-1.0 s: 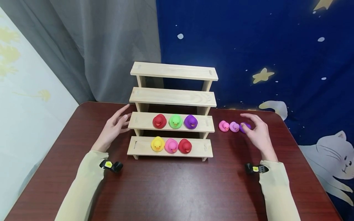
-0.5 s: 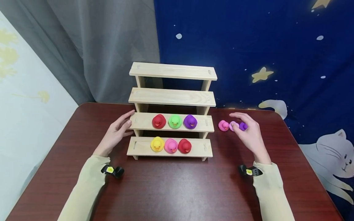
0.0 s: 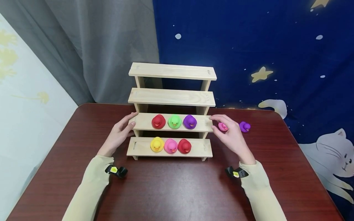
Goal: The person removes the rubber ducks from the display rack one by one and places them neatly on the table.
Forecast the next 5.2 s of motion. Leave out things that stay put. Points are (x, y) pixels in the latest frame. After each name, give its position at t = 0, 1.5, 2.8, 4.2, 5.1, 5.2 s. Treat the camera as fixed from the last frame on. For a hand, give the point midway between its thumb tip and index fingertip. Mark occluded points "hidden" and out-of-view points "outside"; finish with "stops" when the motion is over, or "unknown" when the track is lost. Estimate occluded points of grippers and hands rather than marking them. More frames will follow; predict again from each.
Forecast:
purple rubber duck: (190, 122) (189, 122) (214, 122) (228, 133) (228, 139) (227, 138)
right hand: (208, 123) (188, 122) (213, 123) (229, 134) (227, 138) (227, 138)

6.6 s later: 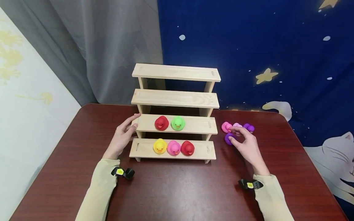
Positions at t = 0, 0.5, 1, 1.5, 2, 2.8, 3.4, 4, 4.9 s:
green rubber duck: (178, 123) (178, 123) (178, 123) (178, 123) (178, 123) (178, 123) (184, 124) (194, 124) (210, 125)
right hand: (227, 133) (217, 126) (204, 121) (189, 121) (181, 120) (175, 123) (181, 124) (193, 123) (209, 125)

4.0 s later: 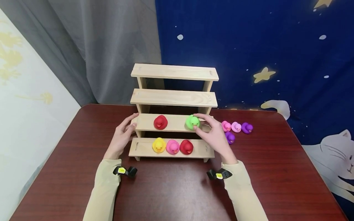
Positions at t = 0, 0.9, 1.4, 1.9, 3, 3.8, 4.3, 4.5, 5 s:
green rubber duck: (192, 123) (209, 124) (216, 124) (221, 125) (234, 129) (241, 134) (243, 137) stops
right hand: (191, 122) (207, 123) (216, 124) (221, 126) (235, 131) (240, 135) (243, 136) (243, 136) (241, 138)

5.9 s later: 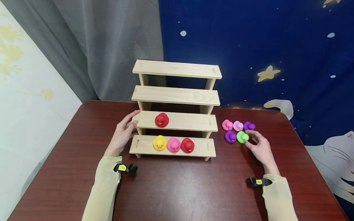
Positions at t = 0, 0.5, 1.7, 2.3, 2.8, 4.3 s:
right hand: (243, 136) (242, 130) (218, 123) (204, 120) (190, 122) (160, 121)

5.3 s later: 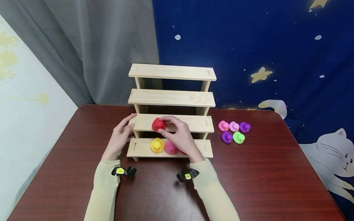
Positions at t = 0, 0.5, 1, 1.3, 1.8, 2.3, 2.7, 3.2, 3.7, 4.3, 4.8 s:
red rubber duck: (159, 125) (166, 125) (179, 127) (189, 127) (208, 125) (222, 128) (234, 131) (248, 134) (252, 136) stops
left hand: (131, 119) (132, 119) (131, 118) (128, 120) (121, 126) (120, 133) (118, 138) (124, 145) (129, 147) stops
right hand: (155, 125) (163, 125) (176, 126) (186, 127) (206, 125) (222, 127) (235, 131) (248, 134) (253, 136) (251, 138) (250, 137)

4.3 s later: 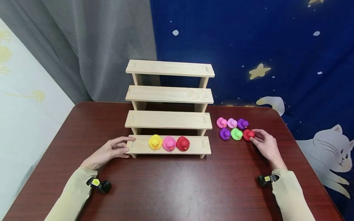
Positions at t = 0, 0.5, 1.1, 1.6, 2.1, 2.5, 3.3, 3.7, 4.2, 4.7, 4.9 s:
right hand: (249, 135) (248, 134) (249, 130) (239, 130) (227, 131) (214, 136) (192, 142) (187, 141) (181, 145) (185, 145) (188, 145)

